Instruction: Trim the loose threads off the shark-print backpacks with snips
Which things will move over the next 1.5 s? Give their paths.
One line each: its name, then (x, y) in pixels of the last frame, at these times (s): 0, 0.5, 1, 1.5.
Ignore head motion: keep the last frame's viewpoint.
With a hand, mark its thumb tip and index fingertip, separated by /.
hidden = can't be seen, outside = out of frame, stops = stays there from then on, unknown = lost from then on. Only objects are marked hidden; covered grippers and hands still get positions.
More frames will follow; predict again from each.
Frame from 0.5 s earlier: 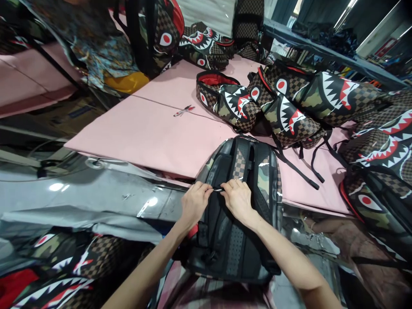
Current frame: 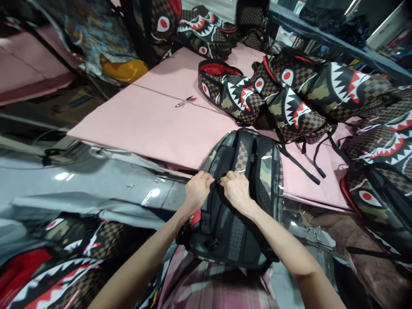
left hand: (213, 179)/(212, 182) (190, 183)/(192, 175) (212, 179)/(213, 179) (214, 233)/(215, 214)

